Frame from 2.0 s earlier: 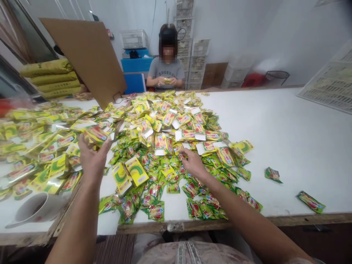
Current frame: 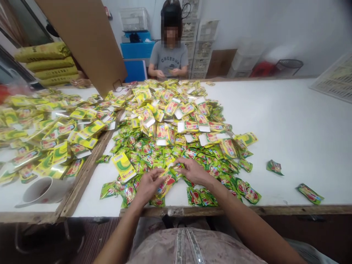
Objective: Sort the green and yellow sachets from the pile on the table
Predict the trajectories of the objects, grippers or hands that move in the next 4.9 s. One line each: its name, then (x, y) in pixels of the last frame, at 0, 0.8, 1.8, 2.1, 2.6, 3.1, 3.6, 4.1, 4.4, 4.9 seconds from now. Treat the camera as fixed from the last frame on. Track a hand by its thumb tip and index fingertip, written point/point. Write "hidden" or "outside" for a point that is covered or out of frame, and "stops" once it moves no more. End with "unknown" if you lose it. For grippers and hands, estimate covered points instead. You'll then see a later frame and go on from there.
yellow carton packet: (164, 184) (156, 184) (164, 186) (166, 183) (168, 183) (169, 178) (169, 172) hidden hidden hidden
left hand: (169, 175)/(167, 172) (157, 175)/(155, 167) (167, 177)/(167, 170) (168, 174)/(169, 168) (169, 175)/(170, 169) (172, 171)/(172, 167) (176, 175)/(175, 171) (116, 125)/(88, 117) (166, 154)/(163, 153) (180, 162)/(178, 162)
right hand: (176, 168)/(173, 165) (176, 166)/(168, 157) (179, 165)/(177, 170) (174, 169)/(173, 170) (173, 173)/(171, 176) (167, 177)/(172, 180) (172, 168)/(170, 166) (174, 149)/(175, 135) (179, 157)/(176, 149) (183, 161)/(181, 158)

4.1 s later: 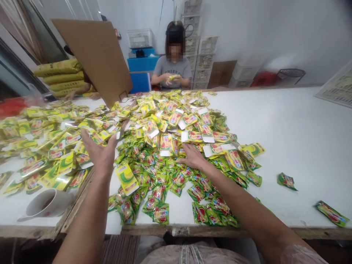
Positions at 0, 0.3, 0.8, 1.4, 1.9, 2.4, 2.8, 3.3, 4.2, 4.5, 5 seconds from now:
yellow carton packet: (127, 179) (127, 179) (127, 179) (127, 179) (127, 179) (127, 179) (127, 179) (148, 175) (173, 198) (173, 197) (170, 201)
small yellow sachet: hidden hidden (182, 175) (178, 181) (173, 183) (170, 181) (178, 179) (184, 169) (181, 177) (179, 180) hidden
green sachet: hidden hidden hidden (191, 175) (182, 180) (175, 183) (176, 187) (181, 177) (184, 181) hidden hidden
left hand: (122, 136)/(96, 128) (171, 166)/(168, 164) (184, 175)/(183, 174) (181, 184)/(178, 181) (176, 185)/(174, 184) (173, 183)/(170, 179) (124, 184)/(132, 165) (147, 177)/(146, 170) (176, 188)/(174, 185) (176, 188)/(174, 184) (172, 186)/(174, 182)
right hand: (178, 160)/(179, 145) (183, 168)/(181, 159) (188, 174)/(186, 170) (190, 173)/(192, 172) (178, 180)/(180, 179) (172, 179)/(182, 182) (174, 181)/(174, 179) (182, 169)/(185, 164) (182, 180)/(181, 175) (182, 182)/(176, 172) (175, 191)/(172, 175)

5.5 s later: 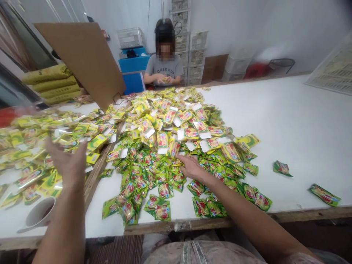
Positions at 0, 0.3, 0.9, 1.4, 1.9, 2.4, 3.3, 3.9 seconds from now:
yellow carton packet: hidden hidden hidden hidden hidden (163, 139) (180, 182) (179, 182)
small yellow sachet: hidden (186, 158) (185, 178) (190, 184) (183, 182) (194, 174) (193, 166) (193, 169)
right hand: (183, 167)/(176, 160) (187, 162)/(185, 161) (187, 179)/(186, 180) (187, 177)/(190, 178) (182, 173)/(182, 172) (191, 174)/(191, 173) (193, 169)/(190, 164) (195, 169)/(191, 168)

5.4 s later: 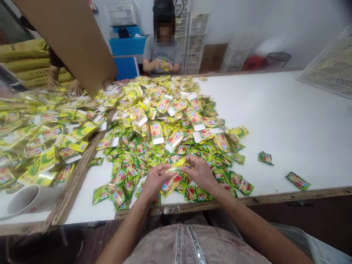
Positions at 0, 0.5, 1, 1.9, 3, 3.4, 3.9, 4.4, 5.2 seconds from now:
yellow carton packet: hidden hidden hidden (203, 129) (172, 179) (172, 190) (172, 178) (170, 184) (170, 173)
small yellow sachet: hidden hidden hidden hidden (181, 155) (178, 173) hidden hidden hidden
green sachet: hidden hidden hidden hidden hidden hidden (192, 161) (179, 166) hidden
right hand: (180, 165)/(184, 166) (180, 167)/(181, 169) (176, 172)/(174, 176) (208, 134)/(203, 129) (180, 158)/(180, 153) (180, 177)/(179, 171) (187, 157)/(193, 161) (176, 170)/(187, 173) (175, 164)/(178, 158)

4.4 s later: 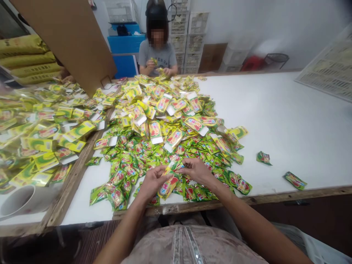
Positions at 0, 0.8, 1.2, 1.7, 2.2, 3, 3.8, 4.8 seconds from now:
yellow carton packet: (168, 184) (169, 173) (163, 182) (71, 120) hidden hidden hidden hidden
yellow carton packet: (174, 139) (174, 139) (174, 139) (172, 141) (147, 157) (147, 172) (157, 177) (148, 185)
orange-yellow sachet: hidden hidden hidden hidden hidden hidden (175, 158) (157, 165)
left hand: (173, 176)/(172, 170) (172, 171)/(170, 165) (170, 173)/(169, 168) (87, 120)/(72, 117) unknown
right hand: (175, 170)/(185, 173) (174, 164)/(176, 158) (169, 174)/(162, 155) (183, 140)/(172, 135) (160, 160)/(158, 157) (180, 137)/(177, 137) (175, 151)/(172, 153) (176, 157)/(171, 156)

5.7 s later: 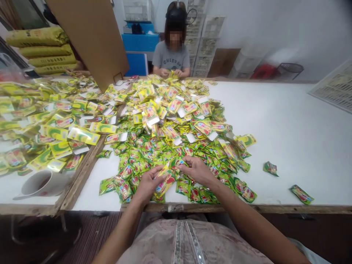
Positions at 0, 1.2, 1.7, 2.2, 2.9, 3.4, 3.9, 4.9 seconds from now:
yellow carton packet: (164, 183) (166, 184) (167, 184) (159, 175) hidden hidden hidden hidden
yellow carton packet: hidden hidden hidden hidden (163, 161) (150, 162) (152, 183) (143, 174)
orange-yellow sachet: hidden hidden hidden hidden hidden (175, 145) (166, 172) hidden
left hand: (168, 175)/(167, 167) (171, 178)/(170, 168) (172, 178)/(172, 170) (162, 168)/(161, 164) (163, 161)/(164, 161) (150, 163)/(149, 159) (152, 180)/(152, 175) (143, 170)/(141, 168)
right hand: (178, 164)/(183, 169) (176, 171)/(180, 173) (177, 171)/(177, 175) (164, 159)/(163, 162) (177, 157)/(165, 151) (177, 143)/(173, 140) (169, 170)/(163, 170) (165, 176)/(159, 164)

